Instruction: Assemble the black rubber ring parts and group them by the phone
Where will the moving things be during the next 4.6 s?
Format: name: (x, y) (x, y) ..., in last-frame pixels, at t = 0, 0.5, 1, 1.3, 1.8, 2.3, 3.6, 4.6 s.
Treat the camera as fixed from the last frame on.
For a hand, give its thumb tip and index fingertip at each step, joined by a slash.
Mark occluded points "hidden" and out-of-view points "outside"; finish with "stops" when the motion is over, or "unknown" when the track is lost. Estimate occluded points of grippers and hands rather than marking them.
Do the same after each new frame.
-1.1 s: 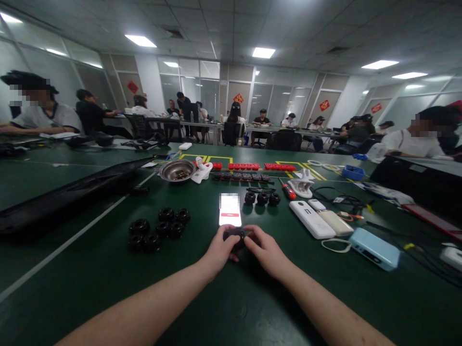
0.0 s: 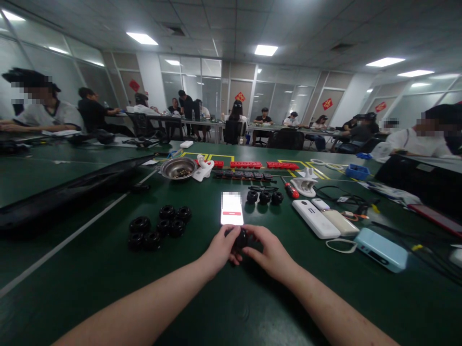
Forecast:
right hand: (246, 251)/(242, 228) (246, 251)/(242, 234) (246, 246)/(244, 237) (246, 239)/(245, 243) (246, 249)/(242, 229) (247, 248)/(244, 228) (246, 250)/(242, 233) (246, 245)/(245, 224)

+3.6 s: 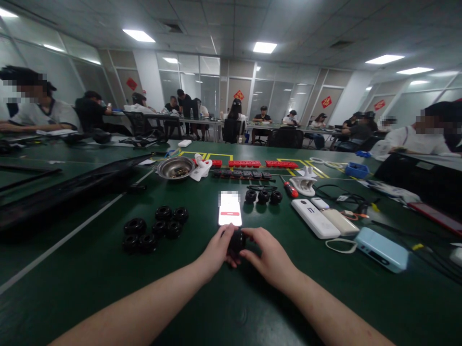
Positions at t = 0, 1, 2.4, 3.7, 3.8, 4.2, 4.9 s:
left hand: (234, 225)/(239, 230) (234, 232)/(236, 229) (238, 235)/(237, 229) (242, 240)/(239, 230) (241, 236)/(239, 230) (237, 233)/(238, 231) (242, 239)/(238, 231)
right hand: (244, 252)/(240, 235) (244, 246)/(243, 225) (246, 242)/(243, 232) (245, 241)/(241, 242) (244, 242)/(240, 241) (242, 248)/(240, 233) (243, 243)/(240, 232)

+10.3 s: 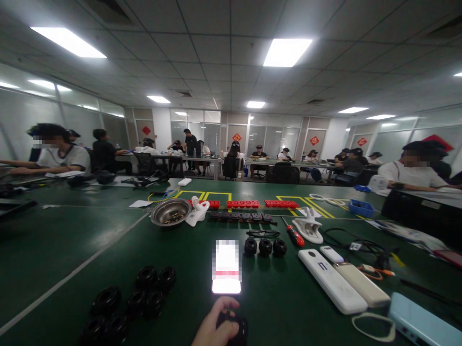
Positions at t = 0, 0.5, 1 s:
black rubber ring wheel: (235, 329) (228, 319) outside
left hand: (232, 328)/(237, 308) (226, 301)/(230, 294) (228, 313)/(229, 337)

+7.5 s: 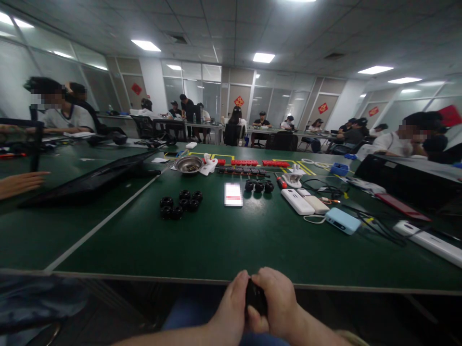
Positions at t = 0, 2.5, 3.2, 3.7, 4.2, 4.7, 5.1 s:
black rubber ring wheel: (255, 299) (249, 193) stops
black rubber ring wheel: (185, 196) (232, 210) (228, 205) (229, 206) (227, 202) (226, 206) (230, 204)
right hand: (251, 306)/(250, 285) (234, 203)/(230, 206) (225, 203)/(228, 207) (227, 205)/(228, 206) (225, 208)/(225, 203) (226, 215)/(223, 201) (232, 214)/(227, 201)

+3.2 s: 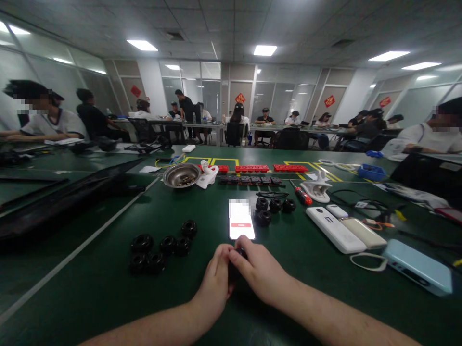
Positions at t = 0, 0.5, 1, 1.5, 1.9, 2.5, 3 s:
left hand: (226, 244)/(234, 257) (228, 244)/(232, 255) (222, 243)/(228, 250) (222, 238)/(232, 249) (234, 246)/(238, 254) (240, 247)/(238, 251) (246, 255)/(241, 251)
right hand: (230, 254)/(235, 257) (232, 258)/(234, 255) (229, 265)/(229, 250) (231, 277)/(225, 248) (242, 274)/(233, 249) (244, 280)/(243, 247) (243, 269)/(246, 255)

